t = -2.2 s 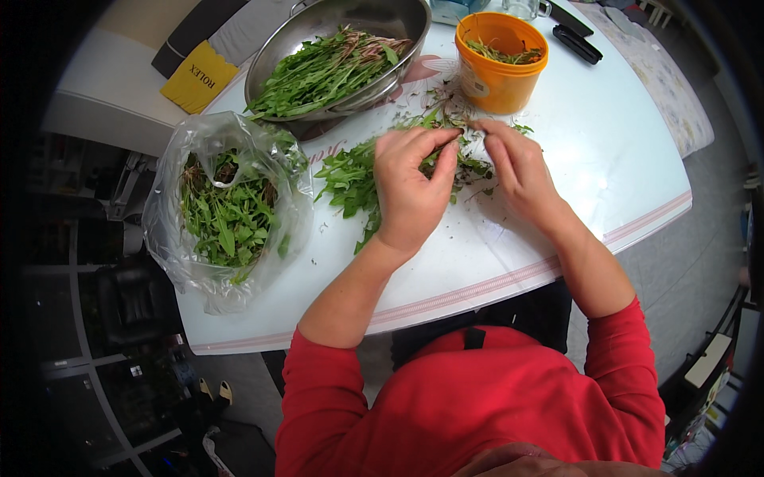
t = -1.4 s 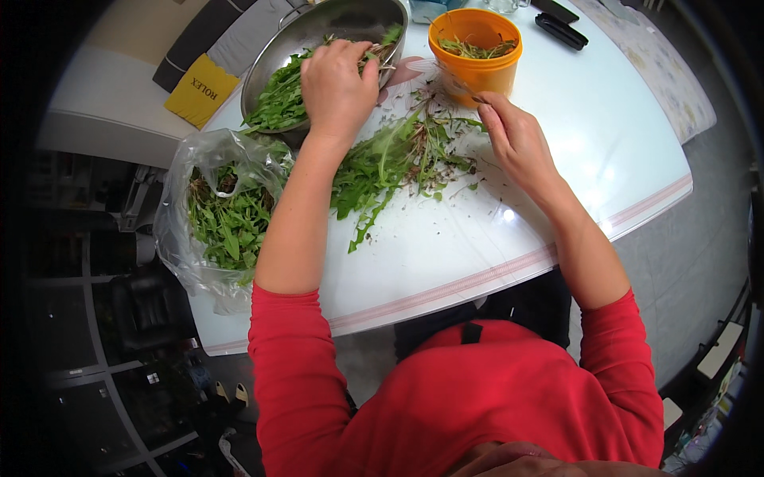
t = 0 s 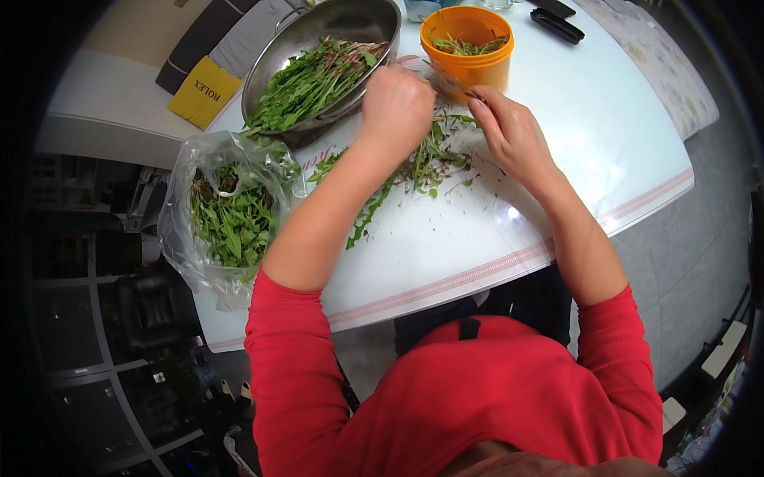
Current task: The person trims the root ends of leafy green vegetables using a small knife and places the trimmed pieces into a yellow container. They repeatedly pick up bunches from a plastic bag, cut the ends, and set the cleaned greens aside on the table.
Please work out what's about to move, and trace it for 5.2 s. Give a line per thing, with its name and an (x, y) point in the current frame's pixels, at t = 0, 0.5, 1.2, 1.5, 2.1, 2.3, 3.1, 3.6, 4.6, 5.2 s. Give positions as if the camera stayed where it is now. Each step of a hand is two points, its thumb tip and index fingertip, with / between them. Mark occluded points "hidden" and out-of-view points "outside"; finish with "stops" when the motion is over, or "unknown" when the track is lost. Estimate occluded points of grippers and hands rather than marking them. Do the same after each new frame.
small knife with orange handle: (460, 86) (460, 85) (471, 156) (484, 170) stops
slender dandelion plant with long leaves: (427, 141) (420, 128) (394, 136) (412, 129) (413, 130) (416, 130) (428, 132) (421, 158) (410, 183) (414, 168)
left hand: (430, 95)/(415, 94) (402, 89)/(399, 70) (348, 91)/(348, 67) (369, 98)/(365, 73) (378, 101)/(365, 72) (381, 102)/(370, 74) (401, 114)/(382, 77) (412, 112)/(421, 103) (398, 109)/(426, 118) (381, 108)/(409, 107)
right hand: (472, 103)/(473, 97) (471, 101)/(473, 95) (488, 162)/(489, 146) (477, 130)/(482, 118) (444, 93)/(439, 82) (444, 90)/(441, 86) (439, 94)/(443, 94) (429, 96)/(439, 99) (468, 28)/(461, 30) (442, 27)/(440, 20)

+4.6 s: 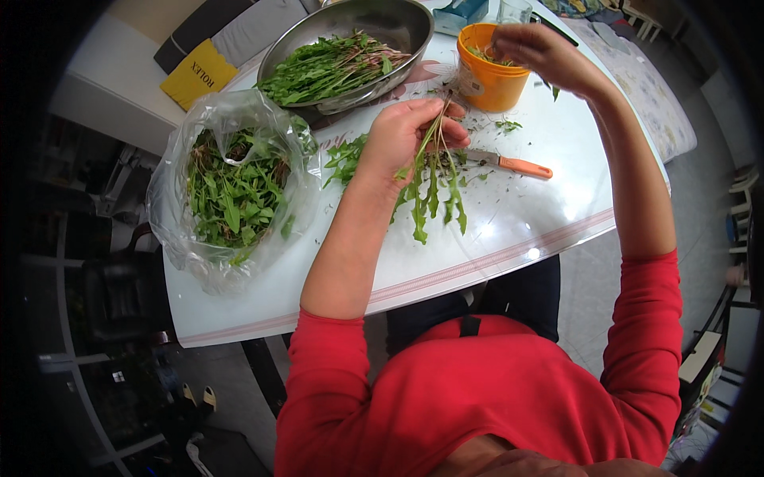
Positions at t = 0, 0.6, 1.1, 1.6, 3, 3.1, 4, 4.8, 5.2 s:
small knife with orange handle: (505, 162) (505, 162) (505, 162) (505, 162) (505, 162) (505, 162) (510, 119) (443, 116) (443, 115)
slender dandelion plant with long leaves: (434, 169) (438, 157) (438, 166) (438, 163) (440, 160) (438, 159) (423, 158) (443, 180) (442, 182)
left hand: (435, 99)/(456, 113) (416, 97)/(440, 101) (421, 95)/(438, 96) (430, 99)/(448, 101) (428, 101)/(452, 108) (425, 101)/(449, 105) (418, 95)/(436, 101) (440, 119)/(452, 105) (437, 120)/(448, 110)
right hand: (500, 43)/(491, 44) (478, 39)/(477, 32) (448, 154)/(438, 146) (456, 141)/(442, 133) (485, 96)/(488, 90) (495, 135)/(504, 130) (527, 140)/(529, 140) (460, 136)/(464, 133) (458, 133)/(467, 129)

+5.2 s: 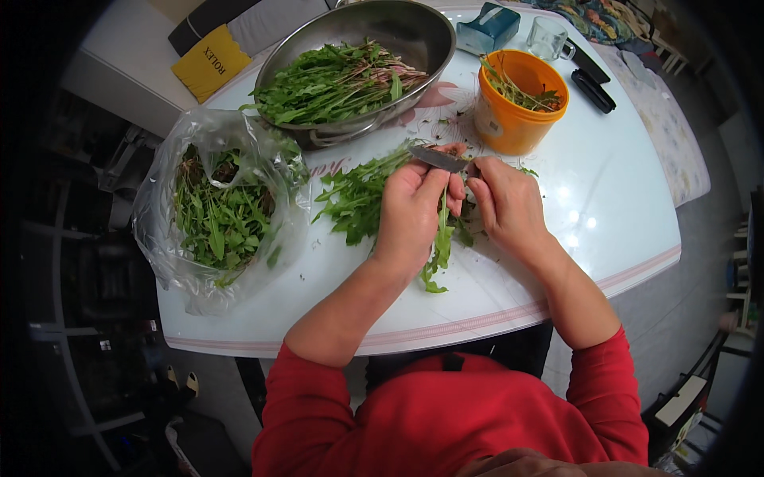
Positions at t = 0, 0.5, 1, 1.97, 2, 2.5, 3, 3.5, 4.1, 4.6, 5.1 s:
small knife with orange handle: (454, 163) (453, 166) (457, 159) (504, 146) (504, 146) (452, 167) (454, 162) (453, 165) (454, 162) (495, 138) (500, 139)
slender dandelion plant with long leaves: (442, 236) (441, 237) (445, 223) (453, 224) (451, 227) (445, 214) (441, 220) (450, 209) (454, 208) (461, 185) (466, 188)
left hand: (447, 166)/(462, 151) (447, 162)/(465, 149) (453, 165)/(464, 144) (472, 177)/(485, 172) (472, 177)/(486, 171) (452, 166)/(463, 149) (454, 165)/(466, 156) (454, 167)/(459, 149) (455, 170)/(459, 152) (466, 176)/(454, 126) (463, 183)/(465, 132)
right hand: (469, 180)/(480, 177) (469, 184)/(476, 179) (475, 178)/(482, 173) (477, 176)/(472, 167) (477, 178)/(472, 167) (472, 180)/(472, 174) (471, 177)/(474, 165) (472, 178)/(473, 169) (473, 176)/(473, 166) (481, 162)/(473, 164) (477, 168)/(472, 166)

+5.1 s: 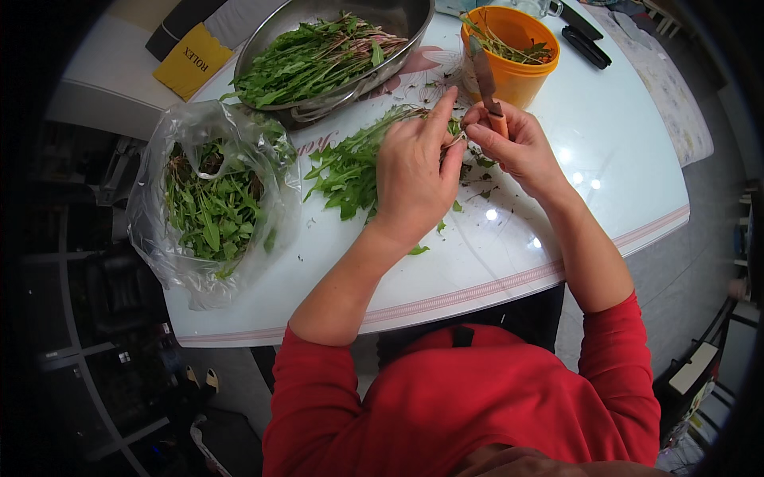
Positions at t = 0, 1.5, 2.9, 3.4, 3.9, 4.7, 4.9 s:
small knife with orange handle: (489, 95) (452, 108) (440, 123) (442, 121) (439, 124) (493, 99) (491, 100)
slender dandelion plant with long leaves: (458, 149) (438, 179) (424, 202) (424, 203) (445, 171) (456, 153) (453, 169)
left hand: (456, 144)/(452, 91) (445, 127)/(457, 117) (442, 128)/(455, 116) (439, 128)/(455, 123) (444, 129)/(445, 112) (464, 141)/(459, 114) (459, 138)/(467, 126)

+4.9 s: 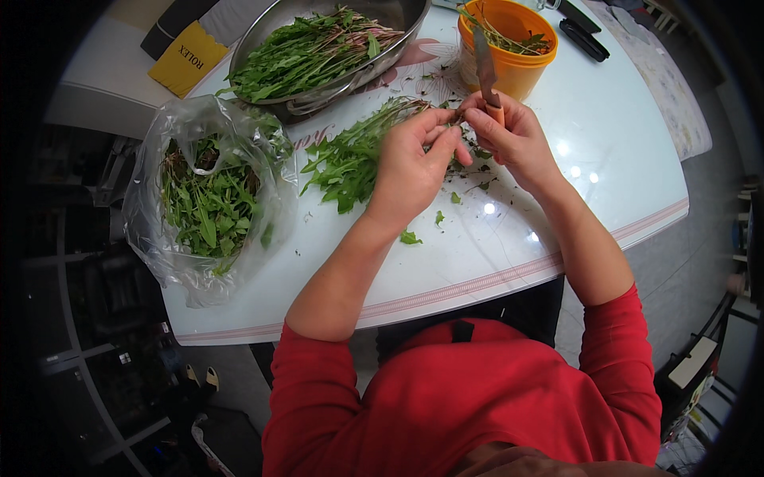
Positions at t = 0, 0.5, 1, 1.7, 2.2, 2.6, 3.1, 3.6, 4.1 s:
small knife with orange handle: (489, 91) (442, 113) (442, 110) (444, 105) (441, 114) (443, 107) (471, 74) (477, 79) (485, 80)
slender dandelion plant with long leaves: (451, 161) (437, 174) (427, 191) (417, 203) (418, 203) (419, 203) (431, 163) (421, 185) (414, 187)
left hand: (457, 130)/(465, 118) (439, 121)/(449, 104) (437, 121)/(448, 110) (437, 117)/(448, 112) (435, 121)/(449, 109) (442, 122)/(456, 111) (391, 87)/(420, 77) (427, 110)/(450, 102) (432, 110)/(453, 99)
right hand: (470, 112)/(460, 112) (460, 128)/(460, 123) (462, 124)/(455, 119) (465, 117)/(457, 127) (459, 128)/(460, 120) (463, 122)/(466, 113) (481, 94)/(464, 98) (466, 104)/(458, 97) (467, 102)/(464, 111)

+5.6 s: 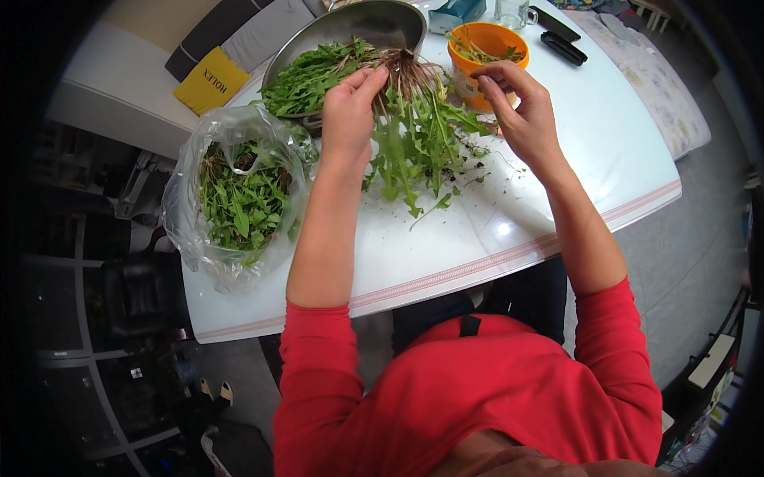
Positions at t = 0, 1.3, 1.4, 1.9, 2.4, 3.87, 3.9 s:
large leafy dandelion plant: (420, 129) (421, 148) (422, 147) (422, 151) (424, 152) (429, 155) (430, 155)
left hand: (381, 69)/(393, 69) (381, 92)/(396, 91) (382, 89)/(399, 85) (386, 91)/(400, 84) (391, 93)/(405, 85) (401, 96)/(416, 100) (401, 96)/(415, 100)
right hand: (475, 83)/(473, 77) (493, 31)/(493, 24) (489, 34)/(488, 29) (427, 113)/(427, 87) (428, 107)/(434, 94) (430, 104)/(436, 104) (431, 105)/(437, 106)

